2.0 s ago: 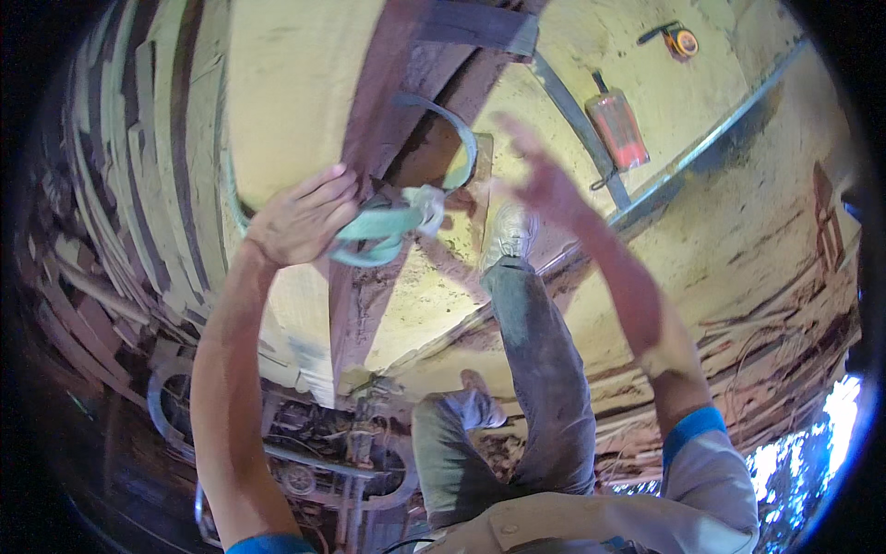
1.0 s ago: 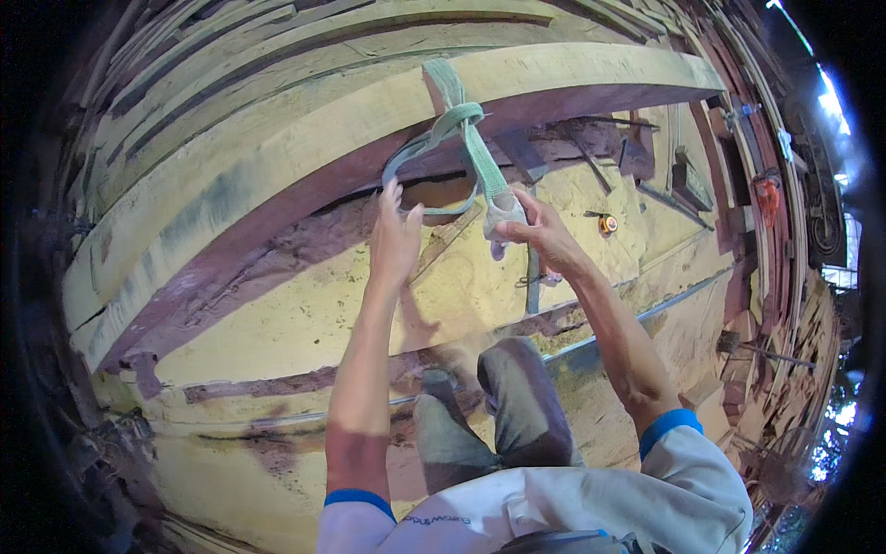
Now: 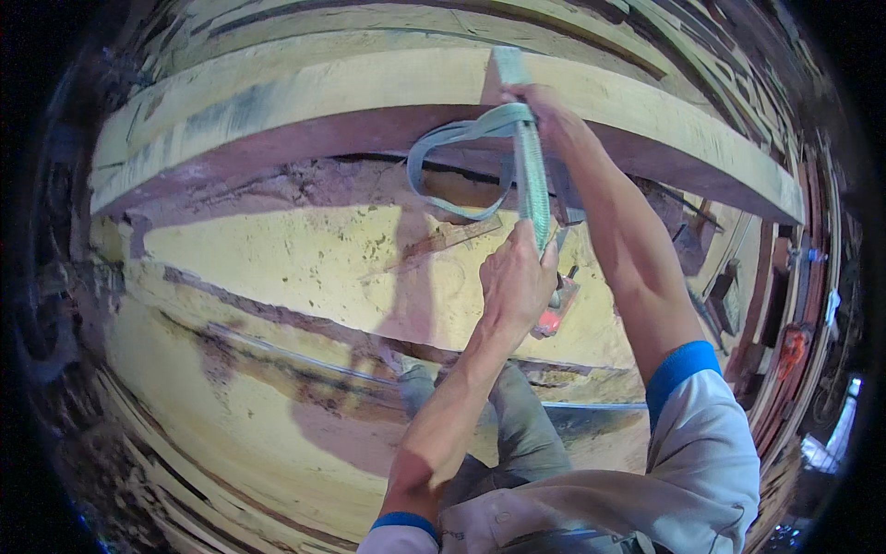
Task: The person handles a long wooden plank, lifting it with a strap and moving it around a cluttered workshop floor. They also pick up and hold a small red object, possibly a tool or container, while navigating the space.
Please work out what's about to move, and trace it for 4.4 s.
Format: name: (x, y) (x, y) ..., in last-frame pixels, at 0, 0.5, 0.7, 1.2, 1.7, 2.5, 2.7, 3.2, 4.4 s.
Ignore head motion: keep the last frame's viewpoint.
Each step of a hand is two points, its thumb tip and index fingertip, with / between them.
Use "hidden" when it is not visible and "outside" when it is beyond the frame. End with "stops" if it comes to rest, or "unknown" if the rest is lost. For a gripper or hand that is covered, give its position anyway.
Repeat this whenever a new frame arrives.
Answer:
green lifting strap: (526, 159) (539, 217) (534, 224) (509, 240) (500, 260) (477, 193) (486, 199) (509, 204) (475, 202)
left hand: (550, 249)/(534, 241) (531, 392)/(517, 384) (520, 375)/(509, 367) (489, 410)/(484, 401) (464, 457)/(460, 457) (474, 230)/(487, 238) (486, 245)/(489, 252) (506, 246)/(510, 246) (479, 335)/(478, 345)
right hand: (510, 81)/(504, 91) (527, 144)/(520, 149) (532, 109)/(521, 115) (514, 126)/(500, 132) (523, 240)/(521, 239) (456, 342)/(466, 339) (511, 180)/(513, 185) (502, 113)/(507, 126) (492, 131)/(487, 133)

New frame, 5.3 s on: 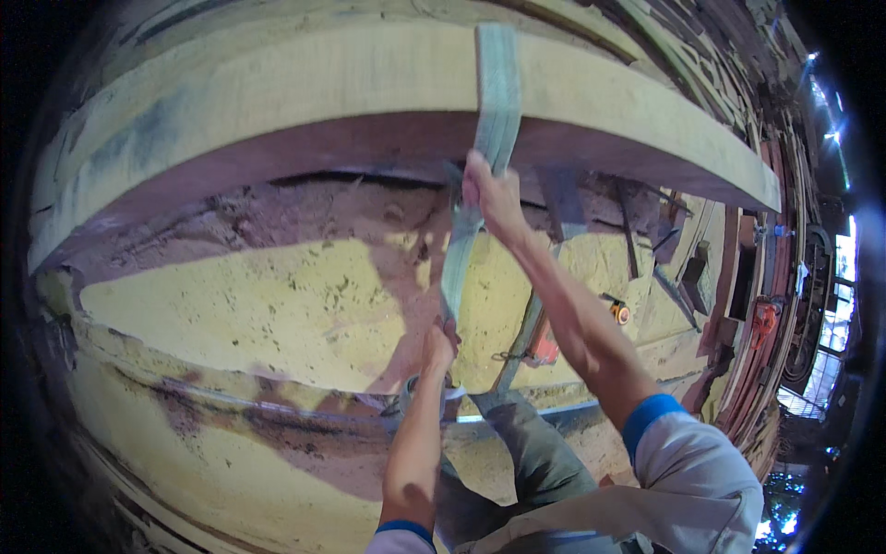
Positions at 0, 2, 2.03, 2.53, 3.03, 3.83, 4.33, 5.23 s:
green lifting strap: (464, 229) (435, 344) (439, 345) hidden hidden hidden hidden hidden
red remote control: (544, 339) (545, 326) (546, 325) (723, 383) (752, 470) (700, 465) (684, 455) (705, 501)
right hand: (472, 154)/(471, 178) (524, 340)/(545, 335) (525, 340)/(544, 334) (718, 388)/(691, 366) (764, 450)/(764, 423) (708, 448)/(707, 428) (696, 437)/(691, 418) (733, 468)/(727, 454)

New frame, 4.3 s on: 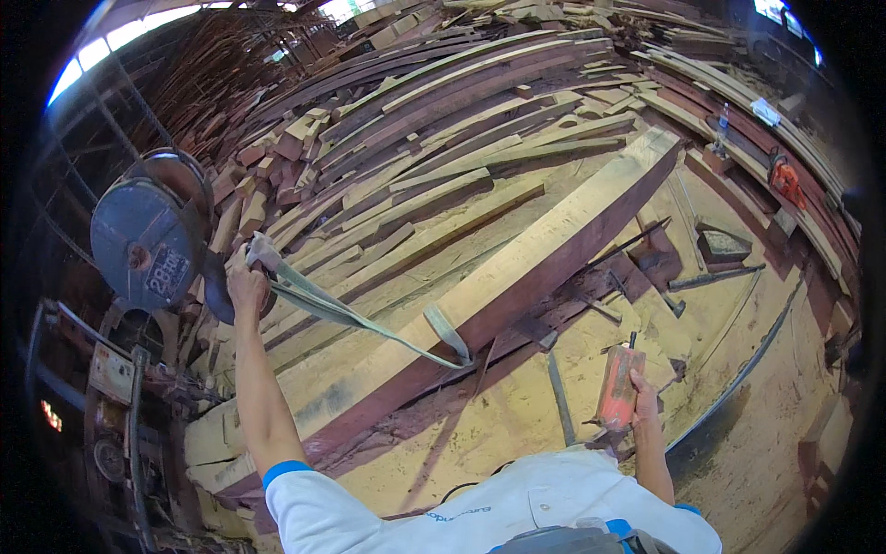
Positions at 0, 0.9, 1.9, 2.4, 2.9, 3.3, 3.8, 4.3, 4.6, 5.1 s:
green lifting strap: (374, 328) (400, 357) (390, 319) stops
long wooden plank: (450, 332) (450, 332) (450, 332) (450, 332) (450, 332) (450, 332) (434, 345) (416, 357) (404, 369) (376, 343)
red remote control: (619, 388) (627, 397) (597, 394) (612, 394) (604, 399) (609, 404) (601, 433) (616, 485) (629, 501) (674, 551)
crane hook with pulley block: (163, 249) (190, 227) (219, 285) stops
left hand: (252, 263)/(243, 243) (298, 293)/(291, 271) (476, 498)/(474, 498) (491, 519)/(498, 515) (481, 501)/(483, 500) (487, 511)/(489, 512) (483, 520)/(486, 520) (473, 536)/(476, 538) (487, 541)/(491, 542) outside
right hand: (634, 372)/(626, 367) (654, 362)/(641, 361) (612, 357)/(599, 358) (627, 360)/(613, 356) (622, 363)/(609, 361) (625, 369)/(609, 369) (609, 398)/(599, 397) (628, 457)/(617, 453) (646, 471)/(633, 466) (694, 529)/(684, 523)

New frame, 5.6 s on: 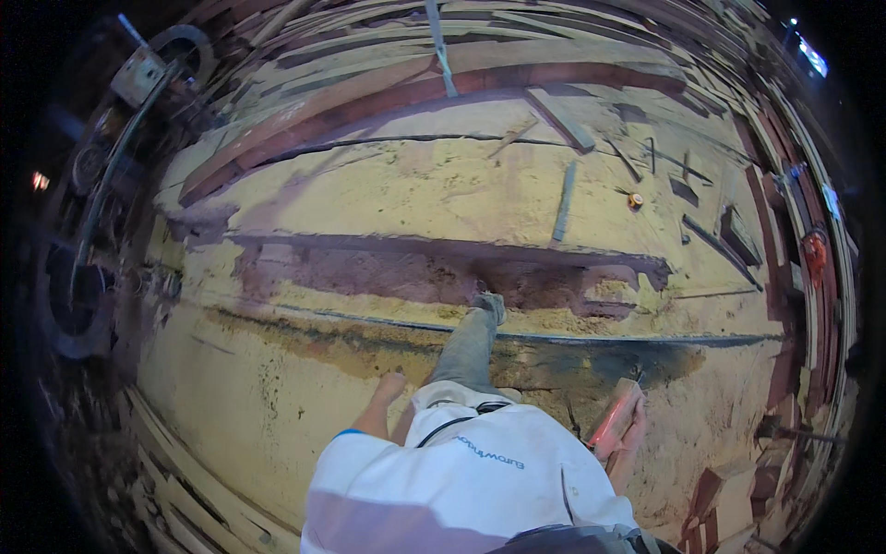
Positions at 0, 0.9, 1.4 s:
left hand: (406, 380)/(405, 385) (416, 365)/(415, 370) (416, 362)/(412, 368)

